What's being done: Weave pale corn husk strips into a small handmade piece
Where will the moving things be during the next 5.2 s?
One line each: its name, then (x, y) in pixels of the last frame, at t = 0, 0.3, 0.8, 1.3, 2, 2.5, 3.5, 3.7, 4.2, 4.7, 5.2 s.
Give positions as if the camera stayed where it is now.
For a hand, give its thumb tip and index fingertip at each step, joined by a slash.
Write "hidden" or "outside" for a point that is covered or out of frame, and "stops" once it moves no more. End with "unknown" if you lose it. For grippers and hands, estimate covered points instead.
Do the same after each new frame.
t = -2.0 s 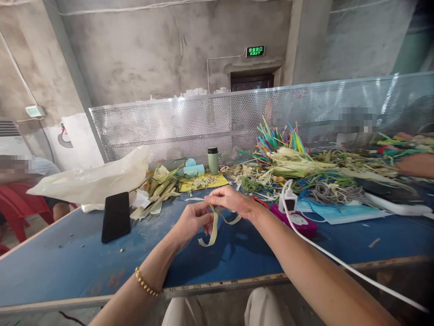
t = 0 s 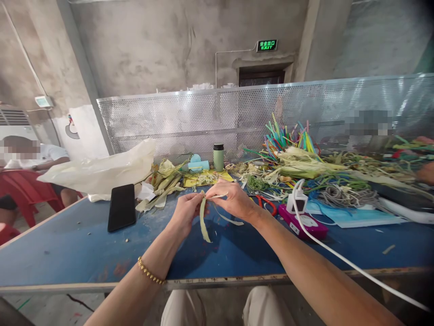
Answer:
pale corn husk strips: (203, 205) (207, 204) (203, 204) (205, 199) (197, 193) (204, 204) (210, 194) (210, 194) (210, 202) (203, 199) (204, 198)
right hand: (208, 198)/(205, 201) (210, 196)/(206, 200) (210, 197)/(205, 200) (219, 189)/(208, 192) (202, 209)/(202, 212) (203, 197)/(200, 200) (211, 189)/(215, 195) (212, 189)/(214, 194) (211, 189)/(219, 197) (209, 199)/(204, 198) (209, 194)/(210, 196)

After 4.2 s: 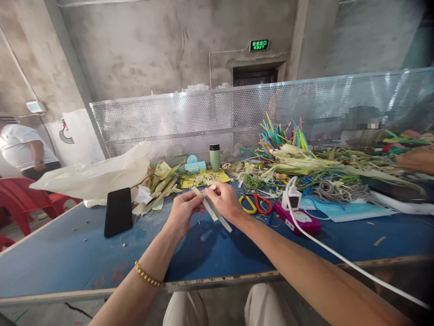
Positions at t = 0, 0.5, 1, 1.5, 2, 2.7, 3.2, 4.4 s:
pale corn husk strips: (207, 203) (200, 200) (200, 199) (199, 196) (197, 200) (195, 209) stops
small corn husk doll with fringed skirt: hidden hidden hidden hidden hidden hidden (215, 221) (223, 182)
left hand: (208, 197)/(203, 203) (201, 194)/(200, 198) (201, 193)/(199, 197) (201, 193)/(198, 197) (196, 193)/(193, 199) (198, 196)/(192, 204) stops
right hand: (207, 190)/(215, 197) (205, 200)/(201, 198) (206, 195)/(207, 196) (207, 188)/(209, 196) (202, 199)/(204, 202) (203, 202)/(192, 186) (218, 190)/(210, 189) (222, 185)/(220, 179)

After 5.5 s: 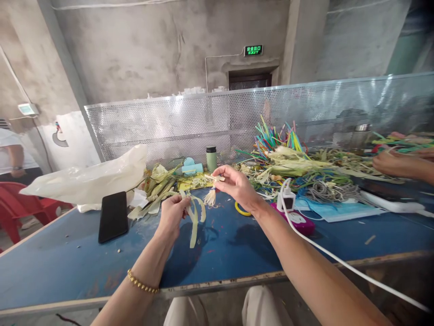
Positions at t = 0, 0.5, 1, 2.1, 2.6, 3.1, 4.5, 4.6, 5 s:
small corn husk doll with fringed skirt: (214, 188) (218, 183) (222, 177) (231, 164) (222, 182) (221, 197) (214, 195) (214, 192) (218, 183)
right hand: (216, 182)/(213, 176) (215, 181)/(216, 170) (217, 177)/(219, 174) (231, 168)/(233, 166) (222, 183)/(226, 186) (219, 196)/(223, 196) (218, 196)/(218, 198) (218, 194)/(219, 196) (220, 187)/(220, 189)

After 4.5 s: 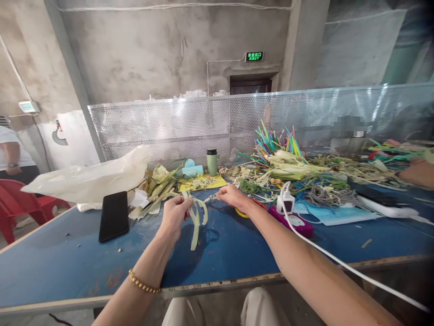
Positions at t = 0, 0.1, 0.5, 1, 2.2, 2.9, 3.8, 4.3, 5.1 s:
small corn husk doll with fringed skirt: (214, 197) (215, 193) (218, 185) (224, 200) (200, 180) (201, 173) (208, 171) (206, 179) (205, 182)
right hand: (218, 197)/(218, 200) (219, 195)/(220, 198) (221, 189)/(221, 191) (229, 201)/(225, 201) (203, 182)/(205, 181) (203, 170)/(203, 175) (210, 170)/(211, 164) (212, 179)/(207, 172) (233, 167)/(232, 168)

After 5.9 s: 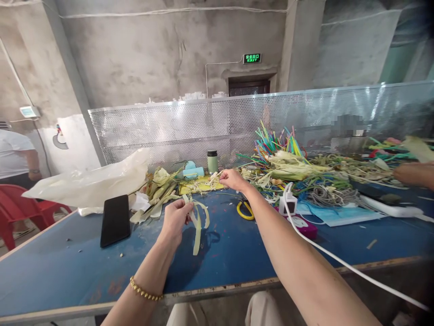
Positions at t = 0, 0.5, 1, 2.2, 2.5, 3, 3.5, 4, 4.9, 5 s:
pale corn husk strips: (198, 216) (198, 217) (198, 217) (203, 218) (203, 216) (204, 216) (205, 221) (210, 222) stops
small knotted corn husk figure: (216, 177) (207, 191) (202, 190) stops
left hand: (196, 203)/(190, 212) (196, 203)/(190, 212) (196, 204)/(190, 212) (204, 207)/(200, 214) (204, 205)/(201, 213) (204, 207)/(204, 210) (204, 214)/(204, 220) (208, 215)/(210, 221) stops
right hand: (220, 182)/(221, 182) (214, 190)/(214, 190) (228, 184)/(228, 186) (198, 191)/(202, 197) (200, 198)/(204, 204) (207, 205)/(203, 205) (220, 203)/(223, 208) (216, 180)/(215, 181) (213, 188)/(214, 189) (212, 189)/(213, 189)

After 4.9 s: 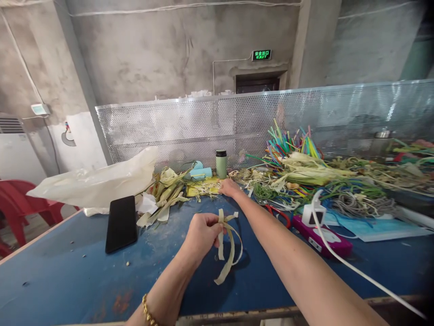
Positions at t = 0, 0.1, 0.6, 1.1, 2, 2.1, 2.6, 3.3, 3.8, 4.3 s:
pale corn husk strips: (227, 234) (227, 233) (228, 234) (227, 233) (226, 234) (226, 234) (227, 236) (226, 234) (221, 226) (222, 228)
small corn husk doll with fringed skirt: (217, 187) (218, 186) (220, 172) (215, 165) (216, 186) (216, 186) hidden hidden hidden hidden
left hand: (223, 226)/(226, 234) (222, 226)/(226, 233) (221, 227)/(225, 233) (222, 227)/(225, 233) (221, 227)/(224, 234) (221, 227)/(224, 234) (223, 229)/(224, 235) (222, 227)/(222, 235) (220, 219)/(219, 223) (221, 219)/(216, 222)
right hand: (222, 191)/(224, 192) (222, 191)/(223, 192) (223, 167)/(224, 169) (216, 163)/(216, 162) unknown

